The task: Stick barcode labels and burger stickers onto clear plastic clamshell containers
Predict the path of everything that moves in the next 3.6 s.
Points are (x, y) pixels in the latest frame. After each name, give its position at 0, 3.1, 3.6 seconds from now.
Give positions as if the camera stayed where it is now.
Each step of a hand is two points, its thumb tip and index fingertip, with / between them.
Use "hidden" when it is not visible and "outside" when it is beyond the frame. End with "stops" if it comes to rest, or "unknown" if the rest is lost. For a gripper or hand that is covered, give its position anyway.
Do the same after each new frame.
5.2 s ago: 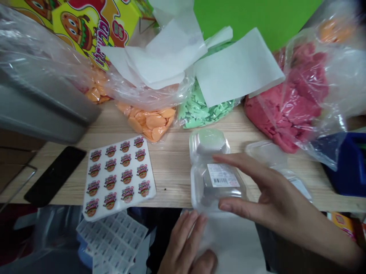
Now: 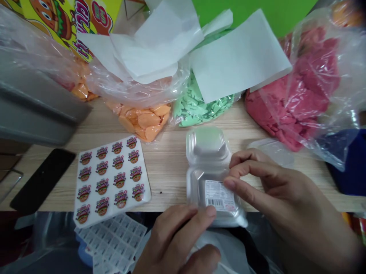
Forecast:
white barcode label: (220, 196) hidden (310, 189)
white barcode label: hidden (222, 193) (215, 191)
white label backing sheet: hidden (222, 253) (238, 254)
right hand: (223, 182)/(228, 187) (230, 186)/(231, 188) (236, 176)/(235, 162)

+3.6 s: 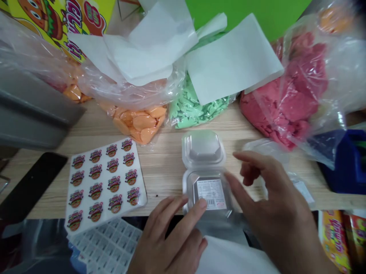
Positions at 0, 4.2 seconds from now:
white label backing sheet: (234, 257) (242, 263)
left hand: (196, 234)/(198, 239) (190, 249)/(201, 262)
right hand: (231, 179)/(230, 164) (238, 193)/(244, 155)

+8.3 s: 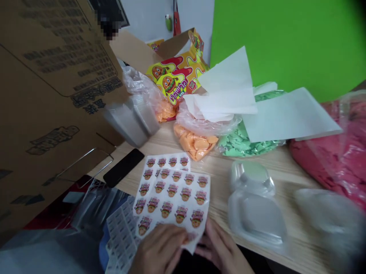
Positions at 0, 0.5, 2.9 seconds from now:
burger sticker sheet: (172, 205) (179, 231) (171, 178)
barcode label sheet: (123, 236) hidden (144, 173)
left hand: (176, 241)/(189, 234) (180, 213)/(185, 190) (141, 154)/(137, 152)
right hand: (206, 216)/(188, 211) (211, 254)/(195, 245) unknown

